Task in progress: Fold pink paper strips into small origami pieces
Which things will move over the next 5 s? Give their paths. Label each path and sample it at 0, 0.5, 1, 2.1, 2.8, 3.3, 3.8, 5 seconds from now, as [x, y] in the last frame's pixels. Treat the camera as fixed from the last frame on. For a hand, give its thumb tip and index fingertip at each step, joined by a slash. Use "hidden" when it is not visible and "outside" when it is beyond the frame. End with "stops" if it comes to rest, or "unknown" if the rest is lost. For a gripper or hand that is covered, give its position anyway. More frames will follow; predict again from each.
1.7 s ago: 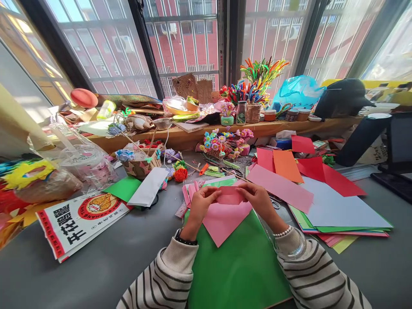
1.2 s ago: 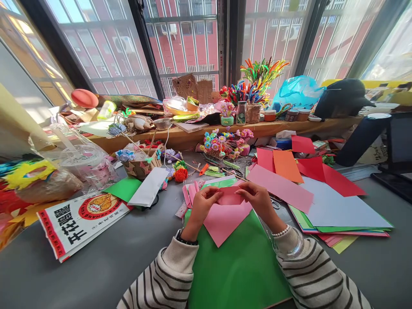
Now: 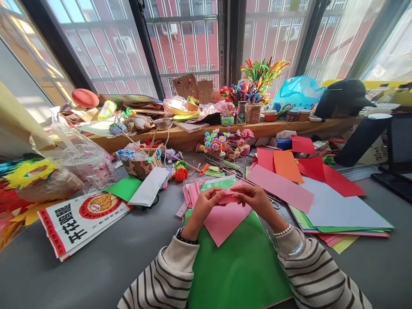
right hand: [235, 194]/[230, 191] [235, 192]/[231, 194] [236, 192]/[231, 193] [234, 193]/[234, 197] [236, 191]/[240, 196] [242, 184]/[240, 190] [239, 186]/[237, 190] [235, 192]/[231, 192]

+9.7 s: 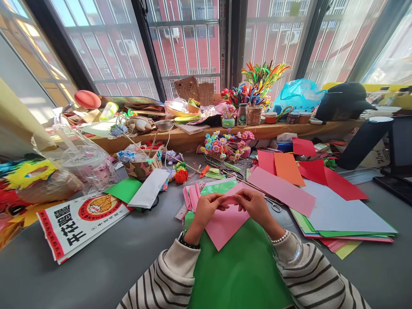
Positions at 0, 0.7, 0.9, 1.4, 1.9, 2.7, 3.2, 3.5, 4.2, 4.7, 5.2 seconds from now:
small folded pink paper strip: [230, 200] [230, 199] [230, 197] [230, 196] [223, 198] [220, 198] [219, 195] [217, 194] [220, 194] [225, 195] [226, 198]
left hand: [228, 197]/[229, 198] [225, 195]/[226, 196] [225, 194]/[226, 195] [222, 193]/[220, 194] [219, 191]/[212, 182] [221, 192]/[212, 182] [224, 195]/[212, 181] [221, 192]/[210, 180] [224, 194]/[215, 183] [227, 197]/[221, 187] [224, 194]/[222, 188]

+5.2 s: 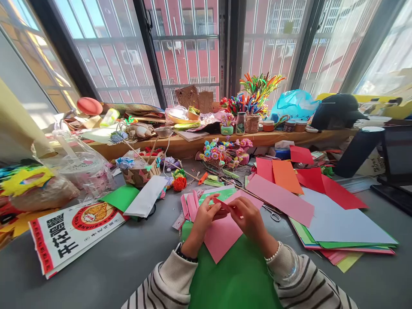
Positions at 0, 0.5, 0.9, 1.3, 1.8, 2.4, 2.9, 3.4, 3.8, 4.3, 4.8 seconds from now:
left hand: [223, 202]/[220, 196] [223, 202]/[227, 204] [224, 202]/[227, 203] [227, 207]/[226, 200] [228, 207]/[229, 200] [230, 209]/[231, 203] [227, 207]/[227, 202] [226, 207]/[228, 203] [227, 208]/[227, 202] [226, 207]/[228, 202] [223, 204]/[224, 198]
right hand: [230, 207]/[228, 210] [230, 204]/[229, 210] [231, 204]/[230, 208] [232, 202]/[232, 207] [233, 204]/[229, 196] [231, 205]/[230, 202] [233, 202]/[233, 202] [234, 202]/[232, 202] [235, 202]/[233, 202] [236, 201]/[232, 200] [235, 202]/[231, 205]

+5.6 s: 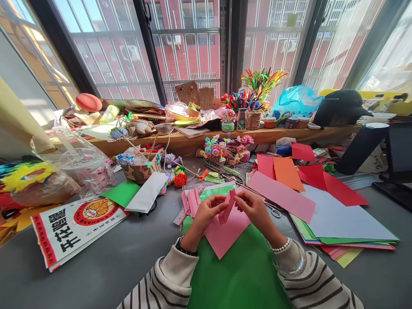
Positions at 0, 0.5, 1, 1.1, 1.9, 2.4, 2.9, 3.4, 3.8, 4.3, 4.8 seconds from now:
small folded pink paper strip: [227, 208] [230, 214] [233, 215] [233, 214] [230, 213] [224, 214] [218, 193] [223, 193] [222, 194] [225, 194] [230, 192]
left hand: [228, 204]/[228, 199] [226, 202]/[228, 201] [226, 204]/[229, 198] [226, 203]/[229, 196] [227, 204]/[229, 198] [226, 201]/[229, 199] [221, 198]/[215, 190] [226, 202]/[215, 188] [225, 201]/[215, 188] [226, 202]/[217, 188] [231, 209]/[223, 191]
right hand: [235, 197]/[234, 201] [231, 202]/[231, 208] [233, 200]/[232, 205] [234, 200]/[231, 204] [234, 198]/[232, 201] [235, 199]/[235, 205] [229, 204]/[228, 208] [231, 199]/[232, 209] [235, 203]/[228, 195] [231, 203]/[229, 204] [233, 198]/[234, 200]

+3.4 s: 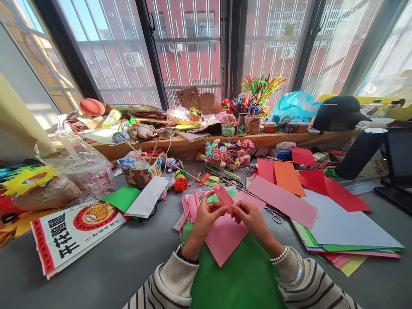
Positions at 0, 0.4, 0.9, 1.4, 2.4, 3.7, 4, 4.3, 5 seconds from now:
small folded pink paper strip: [224, 198] [223, 199] [226, 199] [231, 197] [229, 194] [231, 195] [233, 196] [232, 195] [230, 193]
left hand: [227, 207]/[216, 193] [226, 206]/[216, 193] [227, 207]/[218, 193] [232, 214]/[224, 196] [230, 210]/[222, 198] [231, 210]/[223, 199] [231, 211]/[223, 198] [232, 211]/[223, 199] [230, 208]/[221, 198]
right hand: [232, 205]/[233, 215] [236, 208]/[228, 200] [231, 209]/[230, 209] [234, 204]/[235, 206] [234, 205]/[230, 203] [233, 205]/[233, 207] [234, 205]/[235, 207] [234, 204]/[235, 207] [235, 202]/[237, 200]

